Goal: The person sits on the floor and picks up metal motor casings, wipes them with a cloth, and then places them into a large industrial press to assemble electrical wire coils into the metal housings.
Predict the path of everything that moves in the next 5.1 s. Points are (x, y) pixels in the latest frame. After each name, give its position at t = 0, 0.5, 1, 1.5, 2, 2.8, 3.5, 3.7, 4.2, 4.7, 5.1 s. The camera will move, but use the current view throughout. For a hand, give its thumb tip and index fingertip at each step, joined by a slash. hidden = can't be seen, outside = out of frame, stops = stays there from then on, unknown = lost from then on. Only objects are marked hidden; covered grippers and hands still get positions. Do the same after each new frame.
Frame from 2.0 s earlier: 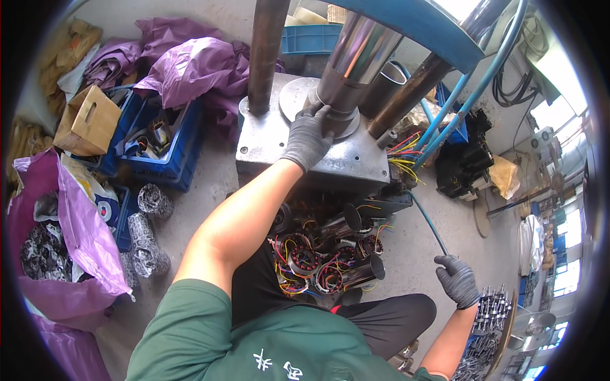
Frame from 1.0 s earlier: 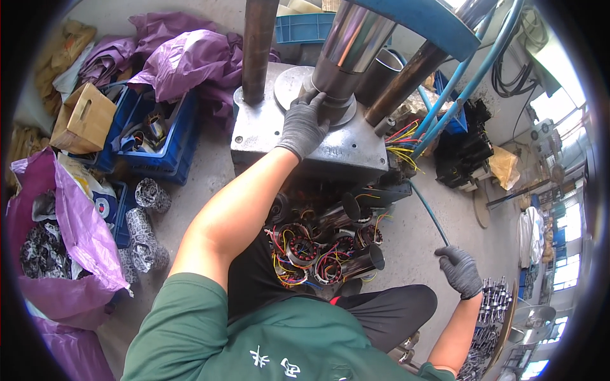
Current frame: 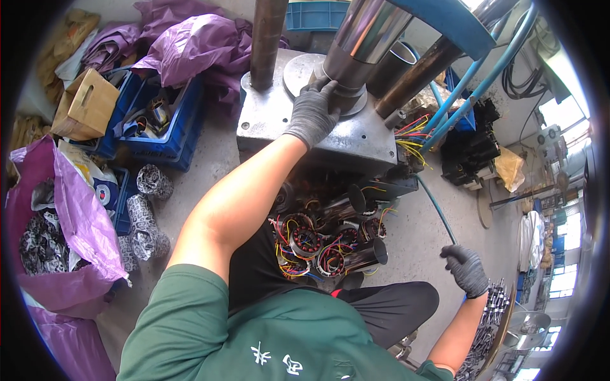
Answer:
shiny steel motor casing: (368, 32) (368, 32) (368, 32) (368, 32) (368, 32) (368, 32) (368, 32) (368, 32) (367, 31) (390, 57) (377, 160)
dark steel cylindrical press sleeve: (346, 73) (345, 73) (346, 72) (344, 73) (342, 73) (342, 73) (342, 73) (342, 73) (342, 73) (349, 75) (363, 102)
blue press lever with ball knob: (439, 212) (439, 210) (440, 210) (459, 195) (471, 173) (475, 174) (469, 197) (458, 204) (476, 232) stops
left hand: (332, 107)/(332, 81) (332, 107)/(333, 80) (333, 107)/(332, 80) (331, 108)/(333, 83) (335, 146)/(335, 137) (350, 175)/(355, 161) (382, 160)/(380, 148) (394, 141)/(393, 137) (352, 91)/(365, 102) (335, 79)/(356, 87) (345, 109)/(345, 114)
right hand: (449, 259)/(444, 251) (452, 254)/(448, 246) (452, 255)/(447, 247) (503, 195)/(504, 189) (508, 134)/(512, 143) (510, 138)/(511, 146) (501, 196)/(505, 186) (478, 223)/(485, 211) (371, 5)/outside (375, 71)/(379, 69) (369, 194)/(376, 167)

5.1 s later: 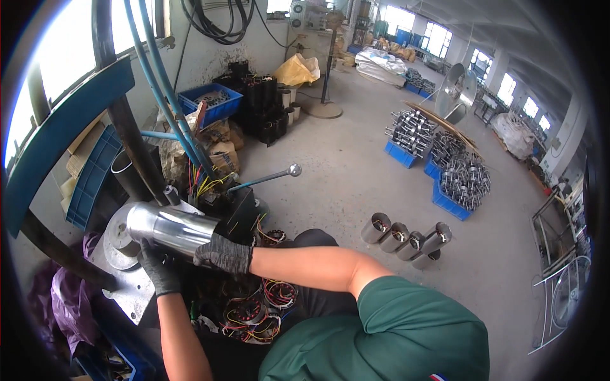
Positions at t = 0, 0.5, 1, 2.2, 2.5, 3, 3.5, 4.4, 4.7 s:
shiny steel motor casing: (189, 234) (191, 252) (193, 250) (224, 243) (219, 235) (232, 234) (227, 237) (222, 257) (224, 258)
dark steel cylindrical press sleeve: (143, 222) (157, 226) (157, 225) (181, 216) (174, 220) (177, 228) (177, 229) (173, 235) (173, 235)
left hand: (142, 241)/(150, 238) (146, 211)/(146, 209) (149, 201)/(141, 208) (167, 192)/(160, 199) (154, 206)/(154, 213) (146, 210)/(144, 210) (166, 205)/(162, 212) (147, 221)/(140, 218) (146, 221)/(143, 219)
right hand: (202, 262)/(184, 246) (200, 261)/(197, 263) (204, 253)/(199, 256) (233, 259)/(229, 263) (235, 256)/(232, 259) (248, 224)/(229, 227) (238, 226)/(228, 232) (231, 247)/(227, 252) (234, 251)/(221, 252)

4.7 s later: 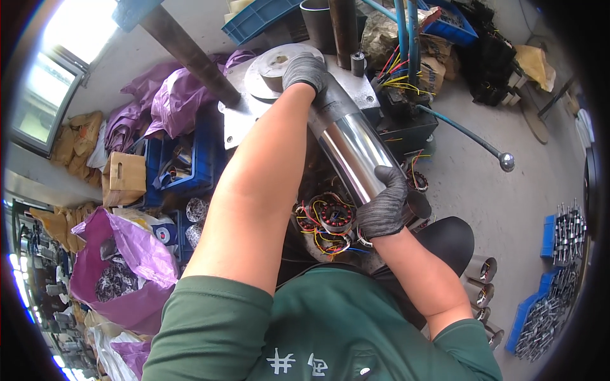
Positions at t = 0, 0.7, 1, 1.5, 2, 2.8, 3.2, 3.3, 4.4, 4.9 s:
shiny steel motor casing: (358, 159) (358, 160) (374, 161) (374, 162) (369, 167) (428, 166) (512, 262) (503, 292) (496, 303) hidden
dark steel cylindrical press sleeve: (327, 100) (321, 104) (337, 109) (334, 108) (331, 109) (296, 104) (298, 98) (298, 100) (301, 106) (322, 110)
left hand: (307, 69)/(305, 65) (308, 69)/(306, 66) (317, 67)/(316, 69) (319, 68)/(319, 68) (322, 65)/(320, 67) (298, 61)/(296, 56) (284, 47)/(278, 50) (287, 47)/(282, 50) (282, 59)/(276, 65) (293, 70)/(289, 66)
right hand: (375, 168)/(362, 155) (380, 174)/(366, 159) (388, 170)/(376, 160) (392, 171)/(382, 158) (394, 181)/(381, 162) (449, 179)/(440, 164) (515, 253)/(512, 254) (507, 284)/(506, 286) (509, 291)/(518, 285) (384, 171)/(388, 156)

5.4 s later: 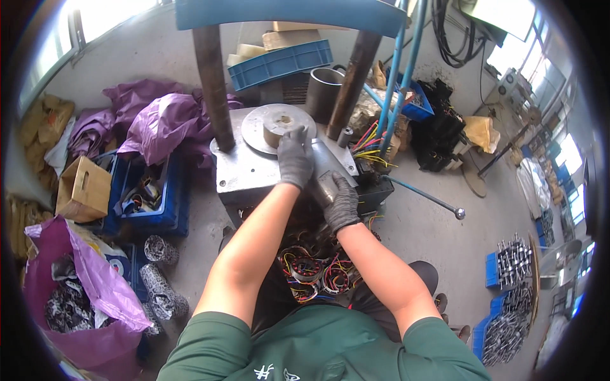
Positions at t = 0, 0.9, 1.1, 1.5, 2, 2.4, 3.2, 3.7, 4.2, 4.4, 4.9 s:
dark steel cylindrical press sleeve: (325, 171) (316, 111) (305, 104) (288, 100) (285, 106) (283, 120) (293, 111) stops
stator coil with coloured wires: (301, 264) (301, 264) (301, 264) (301, 264) (301, 264) (301, 264) (343, 225) (376, 212) (375, 208) (374, 204) (368, 200)
left hand: (309, 137)/(302, 127) (300, 123)/(322, 122) (299, 120)/(319, 119) (310, 138)/(307, 144) (285, 135)/(282, 137) (289, 140)/(284, 138) (335, 184)/(331, 180) (361, 203)/(361, 197) (362, 209)/(361, 201) (350, 190)/(362, 199) (371, 228)/(356, 185)
right hand: (335, 172)/(330, 172) (318, 134)/(326, 123) (311, 124)/(315, 115) (293, 96)/(301, 87) (301, 72)/(296, 60) (305, 267)/(301, 250) (353, 236)/(349, 215) (403, 194)/(388, 198) (403, 192)/(379, 188) (401, 190)/(377, 186) (392, 186)/(376, 185)

